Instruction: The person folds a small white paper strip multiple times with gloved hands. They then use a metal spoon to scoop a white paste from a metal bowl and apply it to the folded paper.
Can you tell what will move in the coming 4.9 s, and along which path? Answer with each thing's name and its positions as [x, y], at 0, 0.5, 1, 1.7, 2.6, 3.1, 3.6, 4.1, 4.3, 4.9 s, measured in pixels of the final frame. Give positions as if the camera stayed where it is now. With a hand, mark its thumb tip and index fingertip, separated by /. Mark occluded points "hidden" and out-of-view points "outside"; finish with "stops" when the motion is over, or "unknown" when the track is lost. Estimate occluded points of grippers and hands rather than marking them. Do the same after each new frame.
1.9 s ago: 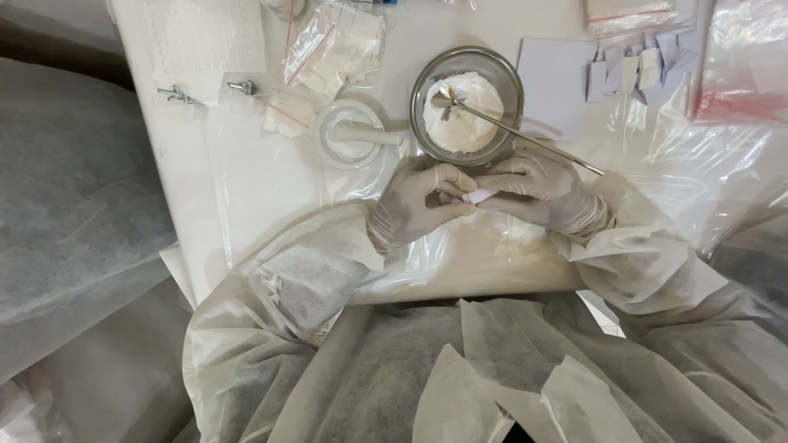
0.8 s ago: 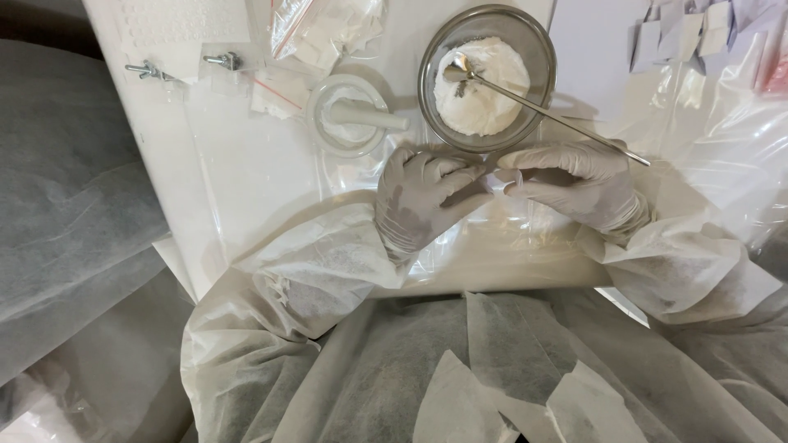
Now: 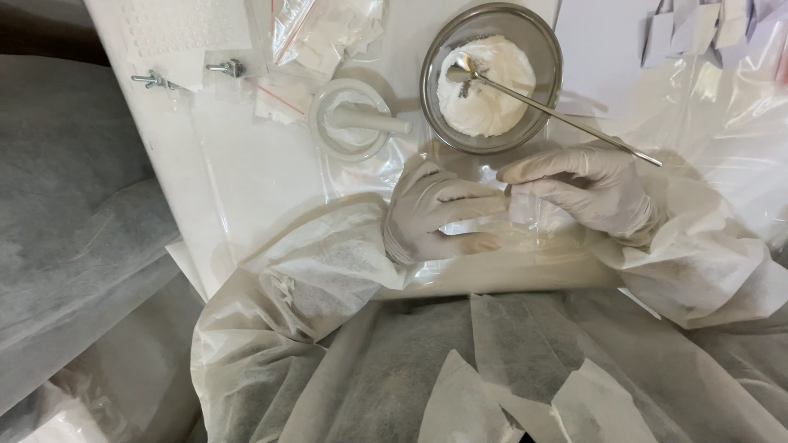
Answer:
small folded white paper packet: [522, 204] [515, 226] [490, 189] [475, 178] [501, 199] [515, 198] [508, 192] [504, 190] [505, 189] [500, 175]
left hand: [500, 237]/[503, 202] [508, 208]/[496, 195] [453, 166]/[452, 189] [456, 183]/[447, 190] [499, 231]/[490, 192] [506, 210]/[503, 182] [501, 199]/[498, 173] [496, 204]/[499, 179] [499, 198]/[505, 175] [508, 180]/[507, 154]
right hand: [535, 191]/[519, 176] [503, 210]/[494, 197] [507, 213]/[509, 161] [499, 205]/[504, 165] [502, 209]/[503, 182] [518, 213]/[527, 176] [522, 213]/[524, 196] [525, 203]/[518, 195] [519, 199]/[516, 188] [510, 180]/[516, 173]

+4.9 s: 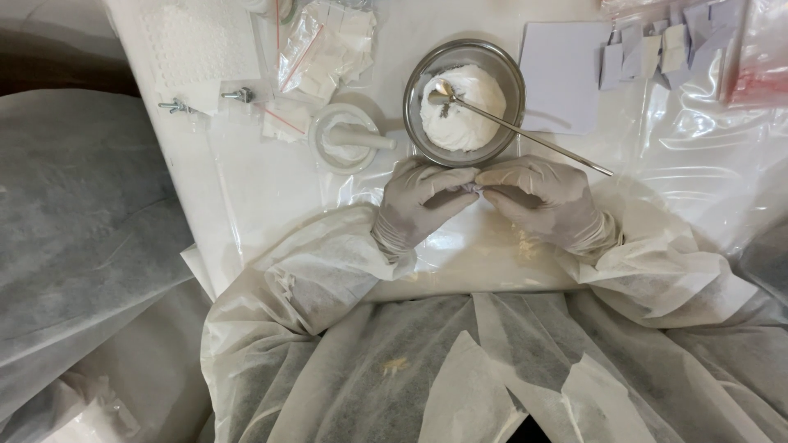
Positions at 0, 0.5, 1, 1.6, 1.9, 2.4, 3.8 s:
small folded white paper packet: [473, 188] [474, 183] [477, 187] [477, 188] [479, 188] [480, 185] [480, 213]
left hand: [481, 193]/[477, 170] [472, 188]/[470, 169] [477, 192]/[475, 177] [475, 193]/[474, 180] [476, 191]/[479, 182] [470, 185]/[473, 180] [461, 222]/[466, 203]
right hand: [481, 192]/[486, 186] [483, 188]/[483, 182] [483, 188]/[481, 181] [475, 193]/[477, 181] [476, 190]/[481, 181] [484, 186]/[487, 179] [514, 219]/[499, 199]

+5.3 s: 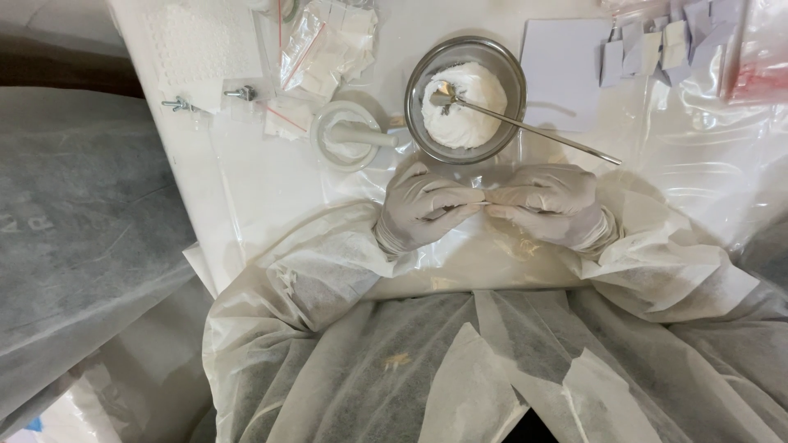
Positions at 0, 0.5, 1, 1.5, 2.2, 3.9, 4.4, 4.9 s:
white paper sheet: [563, 75] [563, 75] [563, 75] [563, 75] [563, 75] [570, 79] [542, 204] [495, 220]
left hand: [472, 201]/[477, 193] [479, 207]/[464, 211] [490, 250]/[479, 234] [484, 236]/[476, 228] [486, 239]/[472, 232] [486, 238]/[471, 231] [428, 238]/[510, 181] [478, 209]/[479, 201]
right hand: [508, 213]/[493, 198] [482, 218]/[487, 210] [648, 177]/[654, 182] [666, 37]/[687, 43] [555, 94]/[559, 87] [577, 90]/[586, 85] [570, 226]/[548, 210] [528, 231]/[508, 207]

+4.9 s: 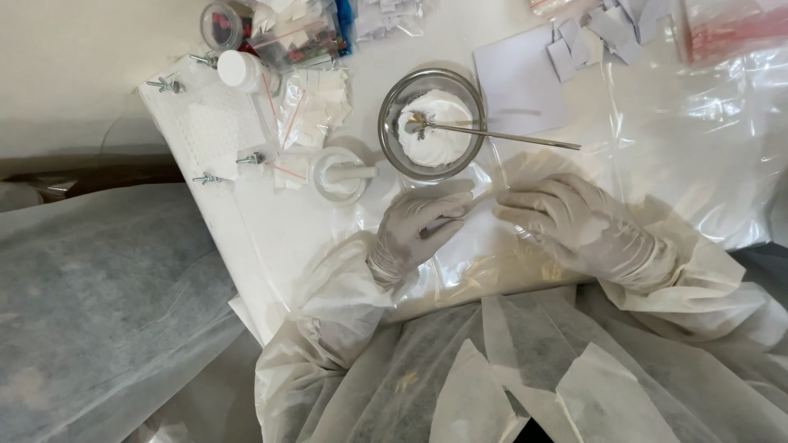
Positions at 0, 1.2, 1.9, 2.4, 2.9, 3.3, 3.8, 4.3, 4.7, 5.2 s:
white paper sheet: [485, 225] [471, 224] [471, 230] [468, 232] [468, 230] [460, 236] [465, 230] [467, 229] [465, 232] [461, 223]
left hand: [471, 218]/[468, 210] [449, 200]/[440, 209] [453, 204]/[432, 207] [438, 215]/[441, 212] [431, 223]/[436, 217] [442, 252]/[440, 223] [439, 257]/[439, 217] [442, 231]/[429, 223] [424, 234]/[429, 219] [435, 223]/[431, 199]
right hand: [519, 230]/[495, 211] [502, 197]/[490, 195] [517, 214]/[509, 199] [535, 191]/[511, 179] [521, 204]/[506, 190] [494, 227]/[462, 226] [503, 259]/[477, 206] [493, 257]/[487, 194] [513, 239]/[500, 208] [498, 206]/[493, 196]

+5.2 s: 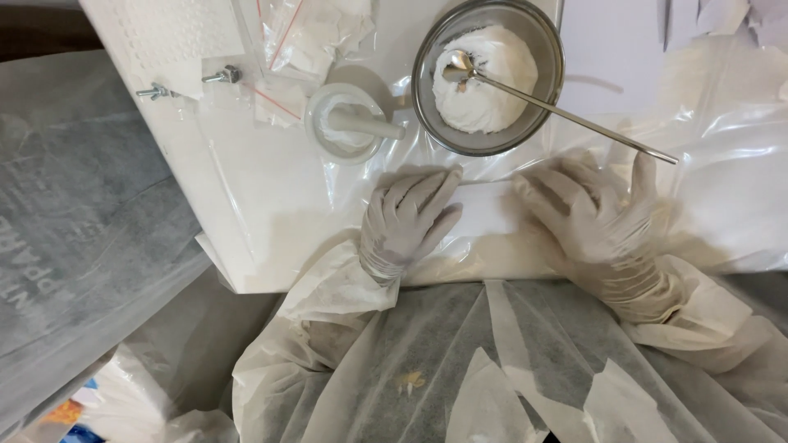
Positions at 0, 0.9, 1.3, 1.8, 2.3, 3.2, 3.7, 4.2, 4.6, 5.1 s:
long metal spoon: [559, 112] [563, 104] [619, 129] [579, 106] [616, 58] [588, 66] [597, 59] [594, 65] [602, 61] [593, 67]
left hand: [457, 201]/[456, 172] [464, 189]/[462, 173] [449, 172]/[457, 179] [460, 186]/[456, 186] stops
right hand: [533, 194]/[533, 182] [590, 120]/[576, 103] [634, 156]/[619, 133] [606, 101]/[577, 105] [647, 63]/[613, 60] [618, 60]/[588, 61] [622, 61]/[595, 56] [613, 78]/[589, 62] [629, 75]/[603, 61] [614, 80]/[587, 68]

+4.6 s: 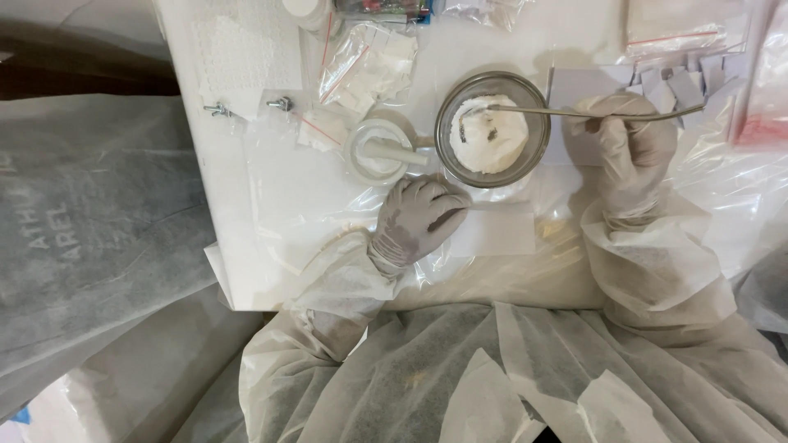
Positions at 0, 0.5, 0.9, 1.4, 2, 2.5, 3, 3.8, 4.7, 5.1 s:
long metal spoon: [586, 114] [581, 119] [599, 114] [571, 129] [572, 122] [575, 116] [584, 120] [595, 117] [591, 111] [595, 110]
right hand: [609, 120]/[589, 112] [599, 122]/[578, 115] [626, 114]/[602, 112] [586, 117]/[578, 119] [594, 111]/[585, 115] [594, 110]/[591, 102] [600, 110]/[599, 104] [618, 102]/[610, 102] [620, 90]/[609, 95] [625, 87]/[612, 107]

